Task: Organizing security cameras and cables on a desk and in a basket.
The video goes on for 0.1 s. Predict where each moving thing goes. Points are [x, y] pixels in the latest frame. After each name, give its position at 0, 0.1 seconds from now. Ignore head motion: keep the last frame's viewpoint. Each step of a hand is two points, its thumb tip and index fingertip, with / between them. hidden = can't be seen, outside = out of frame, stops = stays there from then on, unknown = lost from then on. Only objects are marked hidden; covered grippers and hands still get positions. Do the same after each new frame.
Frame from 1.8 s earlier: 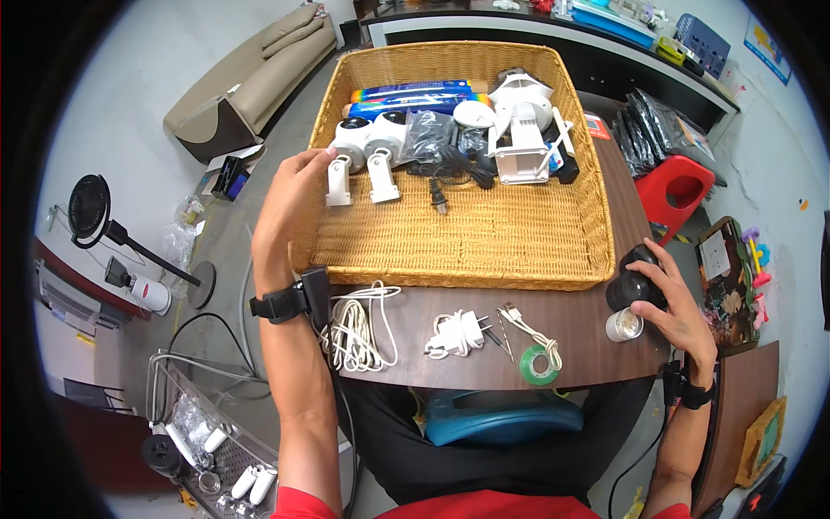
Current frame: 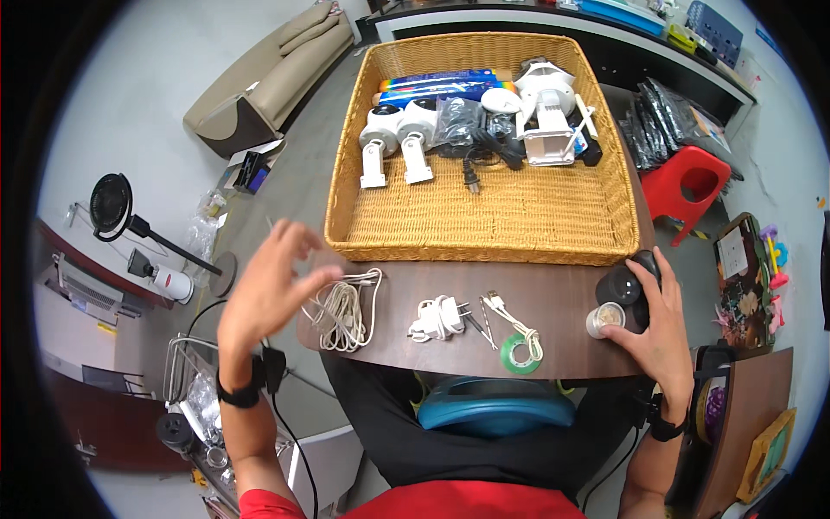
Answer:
left hand: [328, 264]/[311, 237] [338, 311]/[314, 259]

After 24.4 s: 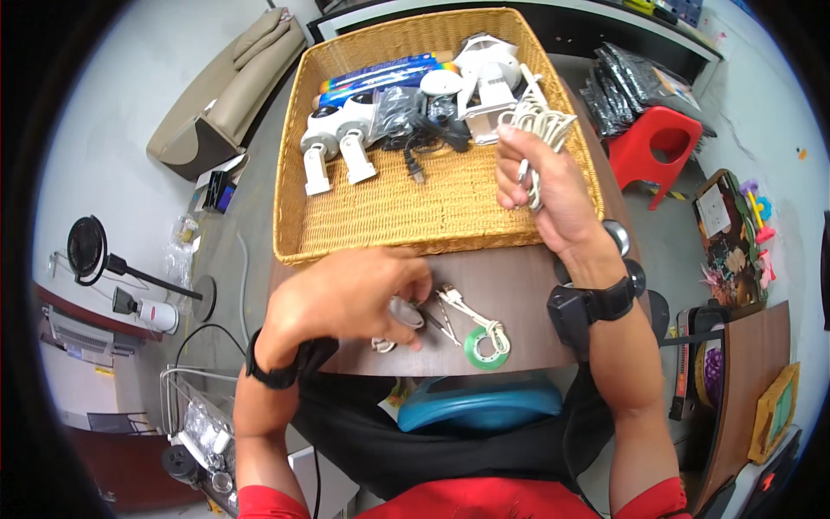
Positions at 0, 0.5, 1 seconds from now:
white charger with wrapped cord: [399, 320] [394, 292] [382, 290]
left hand: [393, 337]/[401, 293] [378, 304]/[391, 282] [466, 352]/[493, 317]

